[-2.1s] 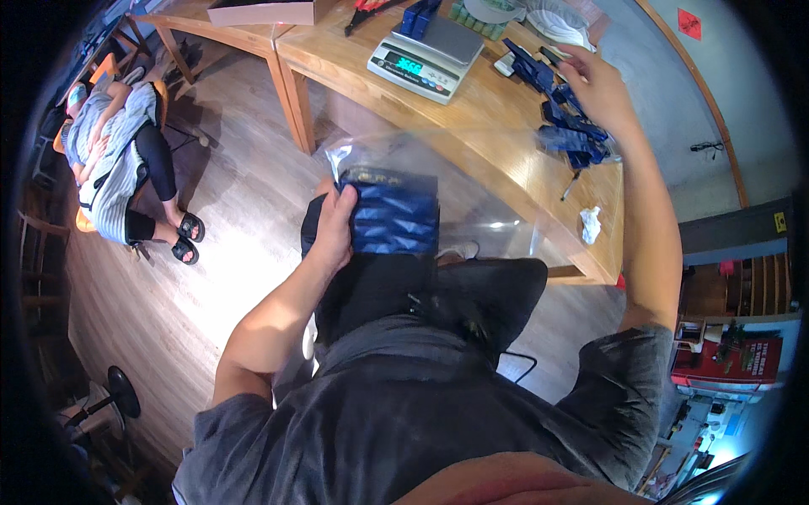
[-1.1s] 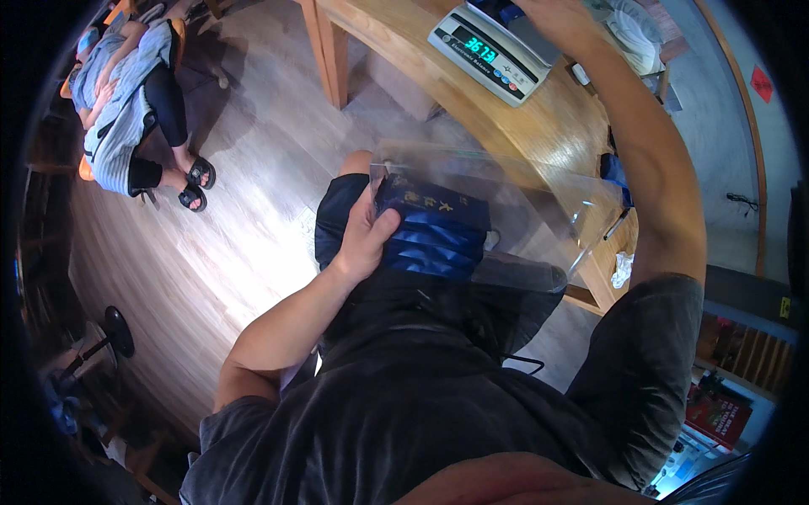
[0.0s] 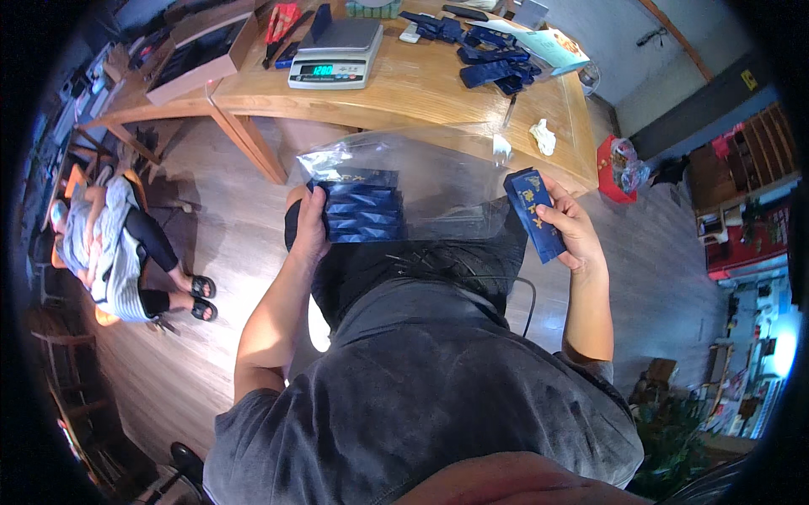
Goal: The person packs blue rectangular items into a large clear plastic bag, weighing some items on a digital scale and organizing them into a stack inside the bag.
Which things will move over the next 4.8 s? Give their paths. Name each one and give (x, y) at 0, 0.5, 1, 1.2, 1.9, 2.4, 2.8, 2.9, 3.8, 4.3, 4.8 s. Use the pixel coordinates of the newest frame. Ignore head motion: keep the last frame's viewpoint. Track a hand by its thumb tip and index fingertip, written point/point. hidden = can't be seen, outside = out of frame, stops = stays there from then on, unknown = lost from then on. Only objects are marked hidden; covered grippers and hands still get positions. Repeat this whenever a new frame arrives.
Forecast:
large clear plastic bag with stacked blue packets: (407, 189) (415, 206) (414, 204) (415, 204) (422, 221) (423, 222) (427, 223) (428, 221) (418, 204) (424, 213) (425, 212)
pair of blue tea packets: (536, 215) (534, 228) (542, 238) (544, 241) (516, 246) (517, 250) (539, 259) (538, 253) (474, 180) (449, 202) (393, 204)
left hand: (316, 185)/(332, 171) (317, 185)/(345, 188) (315, 181)/(350, 187) (321, 179)/(355, 187) (331, 182)/(364, 197) (332, 184)/(366, 197) (330, 181)/(365, 194) (330, 182)/(365, 194) (332, 189)/(358, 178) (331, 208)/(355, 172) (347, 218)/(360, 169)
right hand: (541, 207)/(534, 176) (530, 217)/(538, 180) (551, 204)/(547, 181) (555, 216)/(538, 168) (504, 211)/(480, 177) (504, 211)/(495, 200) (529, 229)/(532, 215) (529, 216)/(528, 206) (534, 189)/(506, 178) (509, 220)/(470, 209) (460, 203)/(447, 222)

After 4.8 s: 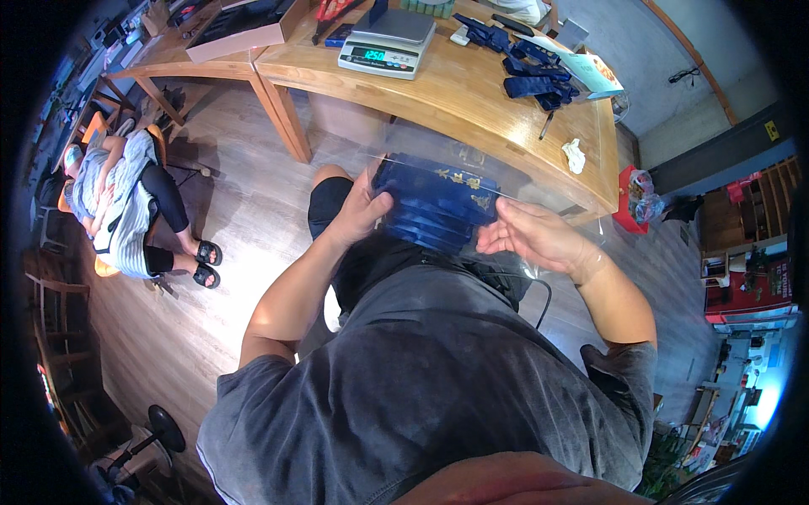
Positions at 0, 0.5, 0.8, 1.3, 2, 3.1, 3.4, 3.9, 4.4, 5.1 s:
large clear plastic bag with stacked blue packets: (465, 205) (464, 207) (452, 196) (432, 154) (442, 174) (440, 182) (441, 174) (420, 162) (416, 163) (450, 182)
pair of blue tea packets: (442, 189) (431, 189) (404, 168) hidden hidden hidden hidden hidden hidden hidden
blue tea packet: (378, 10) (378, 10) (378, 10) (378, 10) (378, 10) (378, 10) (378, 10) (378, 10) (440, 35) (590, 144)
left hand: (391, 197)/(404, 154) (389, 194)/(396, 152) (359, 157)/(386, 151) (340, 146)/(386, 149) (350, 148)/(388, 156) (350, 148)/(385, 153) (346, 146)/(379, 155) (346, 160)/(361, 153) (335, 166)/(355, 163) (331, 152)/(385, 155)
right hand: (500, 200)/(483, 217) (490, 208)/(476, 209) (534, 193)/(508, 192) (675, 496)/(717, 475) (706, 422)/(742, 388) (692, 314)/(714, 279) (694, 276)/(715, 240) outside (394, 11)/(391, 10) (620, 142)/(609, 138)

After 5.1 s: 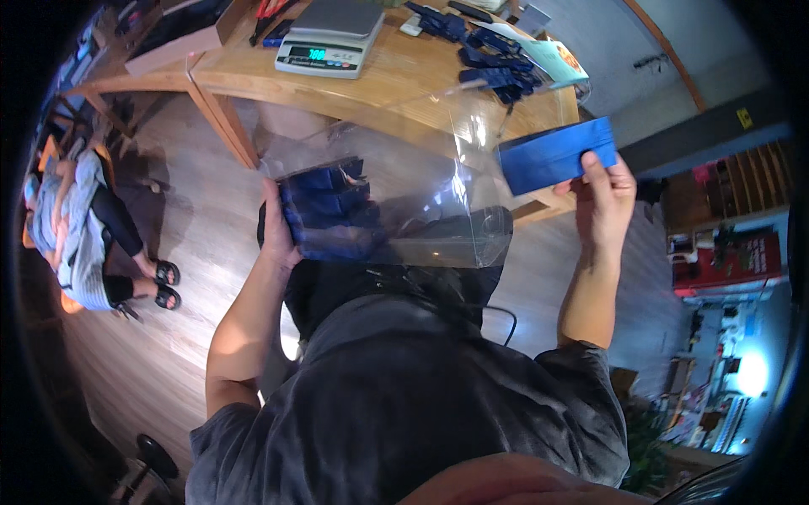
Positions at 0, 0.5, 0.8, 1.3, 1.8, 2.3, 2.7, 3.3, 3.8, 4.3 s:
large clear plastic bag with stacked blue packets: (398, 196) (399, 208) (400, 214) (400, 219) (403, 220) (408, 223) (407, 226) (409, 227) (414, 233) (407, 244)
blue tea packet: (557, 155) (519, 219) (485, 229) (502, 225) (483, 223) (444, 218) (408, 219) (414, 208) (372, 199) (359, 220)
left hand: (265, 175)/(326, 170) (283, 178)/(335, 182) (288, 181)/(335, 181) (284, 182)/(331, 177) (288, 184)/(335, 180) (290, 183)/(337, 178) (286, 178)/(337, 177) (285, 178)/(338, 177) (301, 188)/(352, 181) (307, 195)/(342, 168)
right hand: (591, 153)/(579, 147) (547, 218)/(532, 199) (523, 224)/(503, 211) (545, 228)/(527, 217) (583, 217)/(519, 221) (586, 222)/(481, 209) (602, 269)/(486, 213) (498, 268)/(474, 208) (453, 212)/(427, 189) (421, 235)/(390, 217)

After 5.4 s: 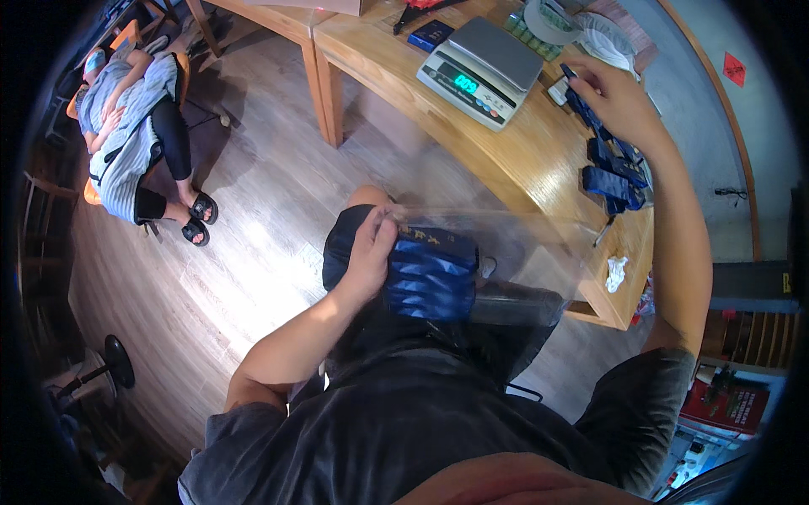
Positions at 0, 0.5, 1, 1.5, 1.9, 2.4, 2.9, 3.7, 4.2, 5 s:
large clear plastic bag with stacked blue packets: (478, 268) (456, 245) (451, 247) (467, 254) (489, 287) (490, 313) (490, 324) (506, 349) (510, 351) (497, 353)
blue tea packet: (432, 240) (415, 228) (415, 226) hidden hidden hidden hidden hidden hidden hidden
blue tea packet: (431, 35) (419, 43) (490, 52) (651, 117) (622, 359) (578, 409) (564, 380) (501, 334) (501, 332) (496, 320)
left hand: (391, 218)/(405, 209) (368, 216)/(385, 213) (367, 215)/(384, 211) (350, 203)/(399, 201) (374, 208)/(421, 214) (410, 208)/(459, 224) (425, 222)/(456, 234) (472, 289)/(486, 260) (478, 279)/(488, 266) (477, 256)/(490, 268)
right hand: (575, 81)/(568, 61) (425, 44)/(421, 37) (415, 32)/(419, 29) (695, 126)/(692, 95) (656, 360)/(654, 337) (617, 398)/(604, 377) (584, 394)/(583, 367) (536, 367)/(537, 331) (548, 372)/(549, 343) (502, 386)/(538, 312)

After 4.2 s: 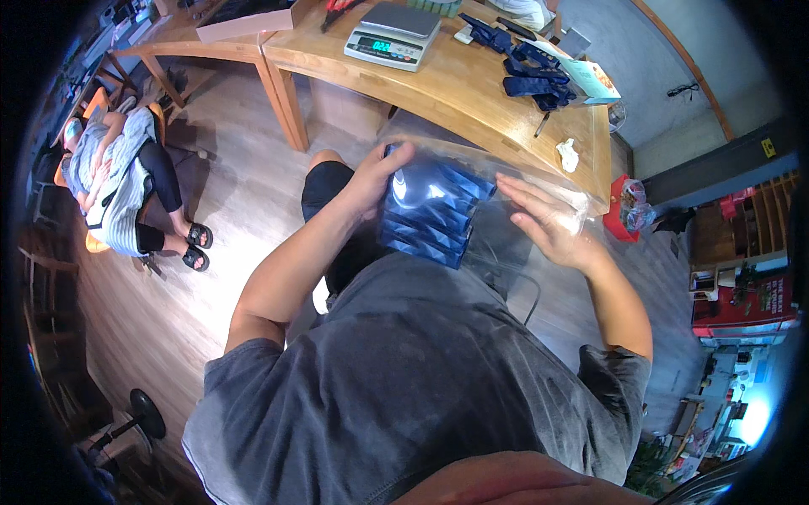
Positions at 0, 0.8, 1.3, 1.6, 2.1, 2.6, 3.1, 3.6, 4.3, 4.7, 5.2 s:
large clear plastic bag with stacked blue packets: (474, 212) (464, 218) (473, 231) (470, 231) (473, 238) (472, 239) (472, 239) (471, 236) (465, 212) (442, 193) (434, 200)
blue tea packet: (445, 174) (442, 173) (457, 181) (458, 189) (459, 195) (460, 200) (454, 201) (457, 200) (421, 183) hidden hidden
left hand: (412, 143)/(427, 148) (410, 135)/(435, 158) (402, 133)/(440, 162) (409, 140)/(442, 166) (429, 158)/(447, 174) (435, 167)/(443, 167) (431, 165)/(441, 167) (433, 168)/(442, 164) (390, 147)/(408, 143) (353, 137)/(377, 138) (348, 147)/(371, 149)
right hand: (518, 219)/(502, 187) (480, 246)/(480, 163) (498, 225)/(483, 182) (508, 233)/(478, 185) (506, 235)/(467, 181) (504, 238)/(460, 182) (499, 242)/(451, 184) (504, 241)/(462, 174) (544, 228)/(521, 190) (585, 131)/(584, 111) (518, 97)/(504, 72)

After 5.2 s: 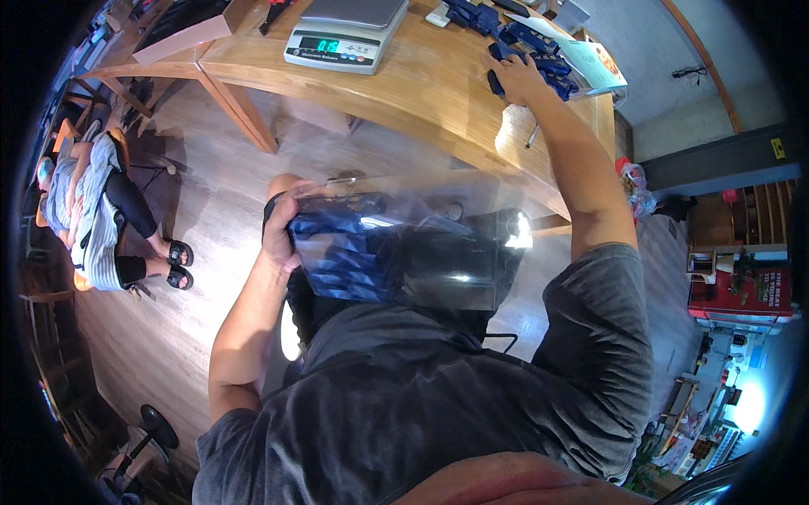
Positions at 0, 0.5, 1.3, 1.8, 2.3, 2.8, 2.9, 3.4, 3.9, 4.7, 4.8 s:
large clear plastic bag with stacked blue packets: (398, 246) (402, 234) (422, 260) (422, 257) (422, 254) (423, 250) (423, 248) (418, 256) (418, 279) (417, 298) (417, 298)
blue tea packet: (501, 82) (578, 177) (554, 290) (601, 301) (577, 297) (562, 281) (561, 285) (538, 284) (484, 281) stops
left hand: (289, 198)/(322, 186) (291, 188)/(325, 180) (291, 208)/(342, 182) (289, 207)/(341, 179) (285, 201)/(335, 179) (283, 199)/(337, 178) (284, 197)/(336, 176) (290, 203)/(340, 180) (290, 239)/(343, 187) (300, 268)/(344, 191) (300, 269)/(344, 191)
right hand: (507, 90)/(490, 58) (594, 185)/(627, 140) (591, 285)/(599, 252) (613, 293)/(646, 273) (597, 276)/(624, 248) (588, 264)/(610, 232) (594, 263)/(605, 229) (559, 270)/(562, 234) (531, 301)/(503, 249) (563, 306)/(513, 276) (561, 306)/(509, 277)

